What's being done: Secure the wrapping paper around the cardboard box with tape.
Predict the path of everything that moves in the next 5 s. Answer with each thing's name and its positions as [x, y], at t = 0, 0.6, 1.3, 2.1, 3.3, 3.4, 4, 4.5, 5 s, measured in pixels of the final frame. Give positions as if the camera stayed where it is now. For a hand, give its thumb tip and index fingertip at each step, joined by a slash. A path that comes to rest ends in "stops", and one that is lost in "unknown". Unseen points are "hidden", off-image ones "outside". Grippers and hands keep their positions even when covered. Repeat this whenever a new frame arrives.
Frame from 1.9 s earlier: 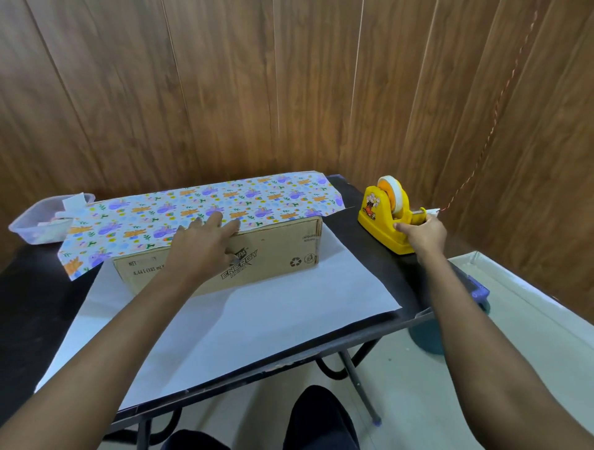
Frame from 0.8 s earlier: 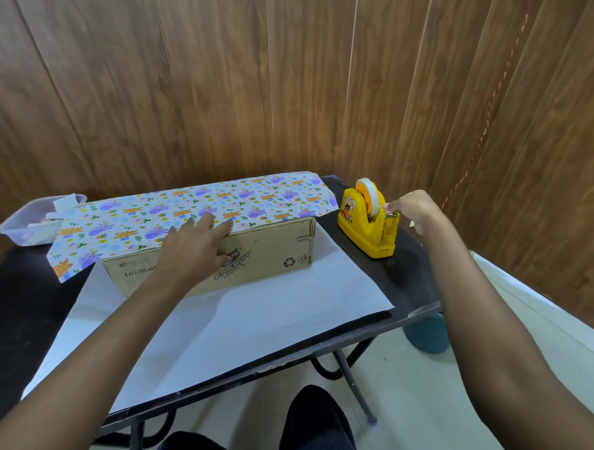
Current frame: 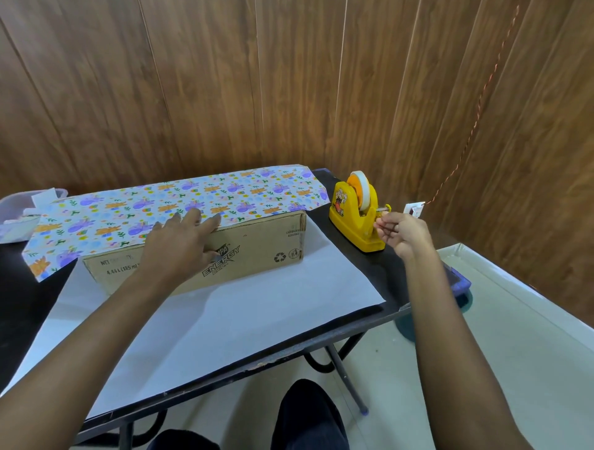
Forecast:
patterned wrapping paper: [184, 204] [189, 204] [183, 203] [177, 203] [171, 205] [171, 204] [181, 203] [171, 197] [171, 197]
clear tape strip: [381, 212] [289, 217] [223, 223] [225, 214] [227, 214] [226, 208] [215, 219] [196, 222] [194, 227]
left hand: [220, 260]/[214, 219] [219, 256]/[216, 214] [220, 252]/[212, 210] [219, 251]/[213, 210] [221, 251]/[213, 208] [221, 252]/[213, 208] [213, 265]/[201, 228] [193, 214]/[204, 219] [194, 225]/[192, 225]
right hand: [381, 219]/[380, 217] [283, 221]/[286, 223] [230, 222]/[225, 225] [211, 207]/[216, 207] [232, 218]/[216, 212] [229, 210]/[221, 207] [209, 218]/[212, 219] [208, 235]/[204, 230] [202, 232]/[196, 226]

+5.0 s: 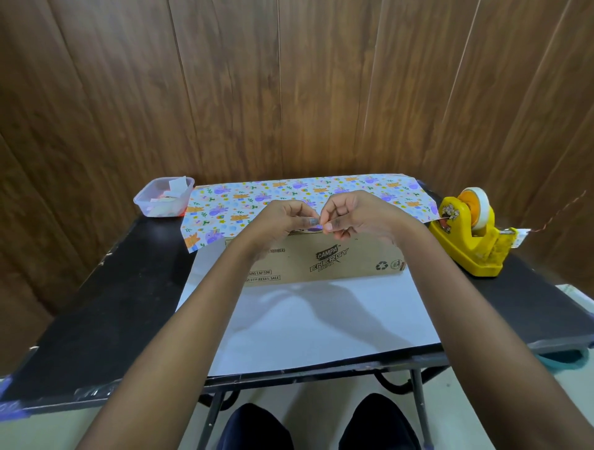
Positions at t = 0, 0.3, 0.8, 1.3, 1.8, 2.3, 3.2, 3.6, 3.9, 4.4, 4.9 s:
clear tape strip: [318, 225] [316, 222] [336, 222] [324, 226] [328, 229] hidden hidden hidden hidden hidden hidden
clear tape strip: hidden hidden hidden hidden hidden hidden hidden [508, 233] [503, 239] [490, 255] [393, 219]
left hand: [318, 223]/[317, 223] [317, 224]/[313, 223] [317, 224]/[319, 214] [310, 234]/[322, 221] [306, 230]/[329, 218] [327, 234]/[331, 217] [335, 243]/[335, 219] [332, 242]/[335, 218] [326, 250]/[331, 226] [325, 251]/[333, 225] [339, 237]/[346, 210]
right hand: [324, 230]/[323, 225] [316, 227]/[322, 223] [338, 222]/[347, 224] [332, 226]/[332, 228] [331, 231]/[347, 223] [355, 236]/[363, 220] [495, 221]/[505, 220] [505, 235]/[503, 236] [503, 240]/[502, 241] [493, 256]/[493, 252] [394, 221]/[395, 220]

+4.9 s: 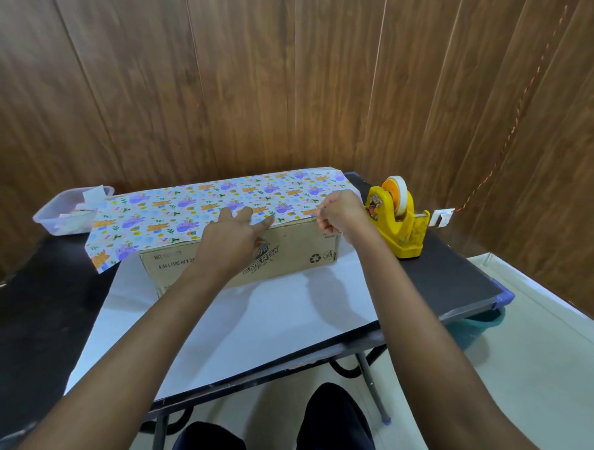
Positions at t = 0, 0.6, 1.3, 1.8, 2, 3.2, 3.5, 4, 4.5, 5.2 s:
clear tape strip: hidden hidden hidden hidden [420, 217] [419, 220] [416, 221] [414, 239] [233, 239] [183, 241]
left hand: [266, 236]/[272, 208] [265, 235]/[270, 209] [257, 249]/[264, 223] [253, 252]/[257, 223] [253, 249]/[257, 221] [253, 249]/[257, 221] [254, 253]/[255, 224] [253, 254]/[248, 229] [169, 259]/[176, 225] [159, 275]/[169, 244]
right hand: [320, 215]/[319, 214] [309, 218]/[321, 214] [384, 200]/[392, 201] [419, 197]/[425, 198] [423, 220]/[419, 224] [416, 225]/[412, 225] [415, 230]/[413, 222] [415, 239]/[416, 231] [233, 239]/[234, 244] [197, 240]/[189, 239]

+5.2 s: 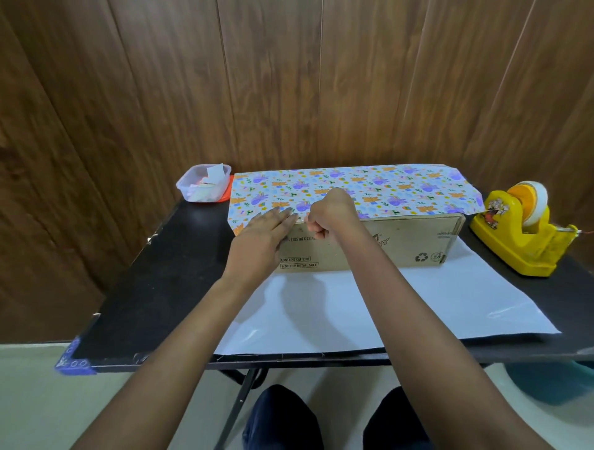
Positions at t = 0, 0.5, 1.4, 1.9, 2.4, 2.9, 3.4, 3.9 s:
patterned wrapping paper: [351, 192] [352, 194] [348, 196] [356, 214] [352, 218] [354, 213] [353, 212] [347, 213]
left hand: [279, 247]/[292, 221] [279, 243]/[292, 220] [302, 250]/[301, 222] [333, 229]/[325, 216] [327, 229]/[308, 230] [314, 217]/[303, 214] [278, 211]/[272, 218] [276, 215]/[267, 215]
right hand: [316, 221]/[313, 219] [312, 228]/[323, 218] [353, 246]/[365, 256] [391, 305]/[388, 309] [374, 198]/[380, 207] [415, 214]/[431, 203] [438, 209]/[449, 205] [388, 207]/[388, 216]

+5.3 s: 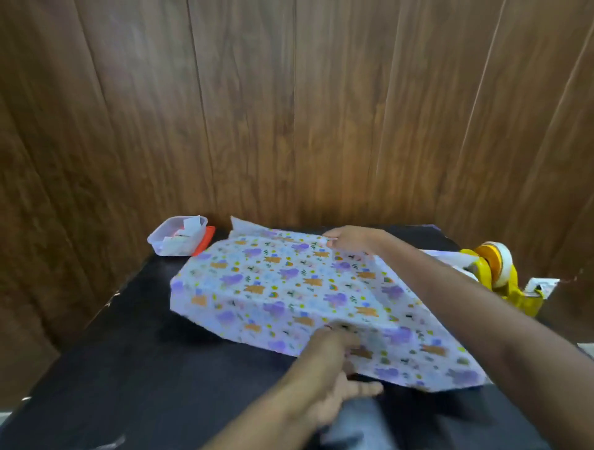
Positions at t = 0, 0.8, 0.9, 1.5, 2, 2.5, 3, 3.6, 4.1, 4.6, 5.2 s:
patterned wrapping paper: [311, 292] [319, 299] [320, 299] [322, 299] [308, 299] [301, 301] [293, 297] [294, 297] [295, 297] [295, 301] [297, 303]
clear tape strip: hidden hidden hidden hidden hidden hidden hidden hidden [527, 296] [521, 324] [320, 255]
left hand: [366, 347]/[381, 338] [338, 319]/[325, 280] [337, 333]/[332, 283] [341, 335]/[322, 276] [289, 258]/[286, 244] [290, 258]/[284, 241] [294, 257]/[283, 242] [293, 258]/[284, 242] [294, 257]/[284, 241] [293, 257]/[284, 240] [295, 255]/[291, 242]
right hand: [328, 239]/[326, 241] [304, 245]/[299, 247] [306, 245]/[301, 246] [305, 238]/[295, 234] [306, 245]/[305, 250] [372, 238]/[370, 237] [522, 285]/[526, 293] [521, 275]/[531, 279] [526, 299]/[524, 301] [523, 327]/[524, 323] [323, 256]/[324, 258]

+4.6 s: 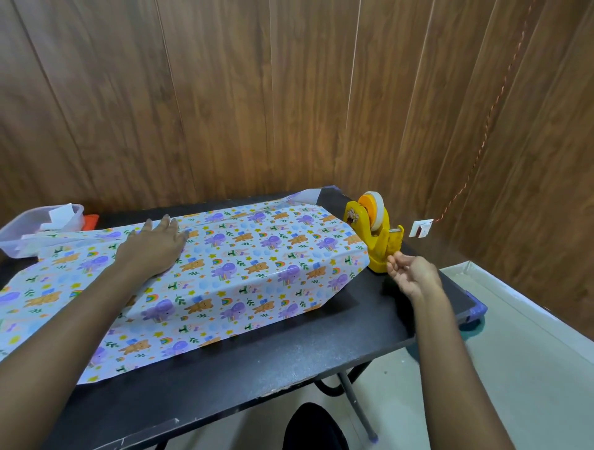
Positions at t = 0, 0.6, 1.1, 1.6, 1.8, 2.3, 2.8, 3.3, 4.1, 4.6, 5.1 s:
patterned wrapping paper: [195, 276] [197, 278] [208, 278] [208, 277] [207, 277] [195, 279] [195, 276] [195, 275] [195, 279] stops
clear tape strip: [392, 257] [211, 225] [197, 222] [204, 219] [206, 223] hidden hidden hidden hidden hidden hidden
clear tape strip: hidden hidden hidden hidden hidden hidden hidden [395, 232] [301, 205] [260, 210] [263, 213]
left hand: [185, 231]/[174, 216] [185, 229]/[182, 217] [184, 231]/[184, 217] [182, 231]/[181, 217] [181, 230]/[180, 218] [213, 227]/[205, 216] [212, 228]/[203, 215] [212, 228]/[203, 215] [213, 227]/[211, 213] [218, 228]/[226, 212] [218, 227]/[229, 213]
right hand: [394, 259]/[393, 255] [217, 225]/[215, 227] [203, 218]/[199, 227] [209, 227]/[216, 237] [210, 226]/[213, 233] [391, 216]/[401, 223] [386, 221]/[397, 224] [397, 237]/[394, 237] [300, 208]/[303, 209] [267, 211]/[265, 214] [266, 210]/[267, 214]

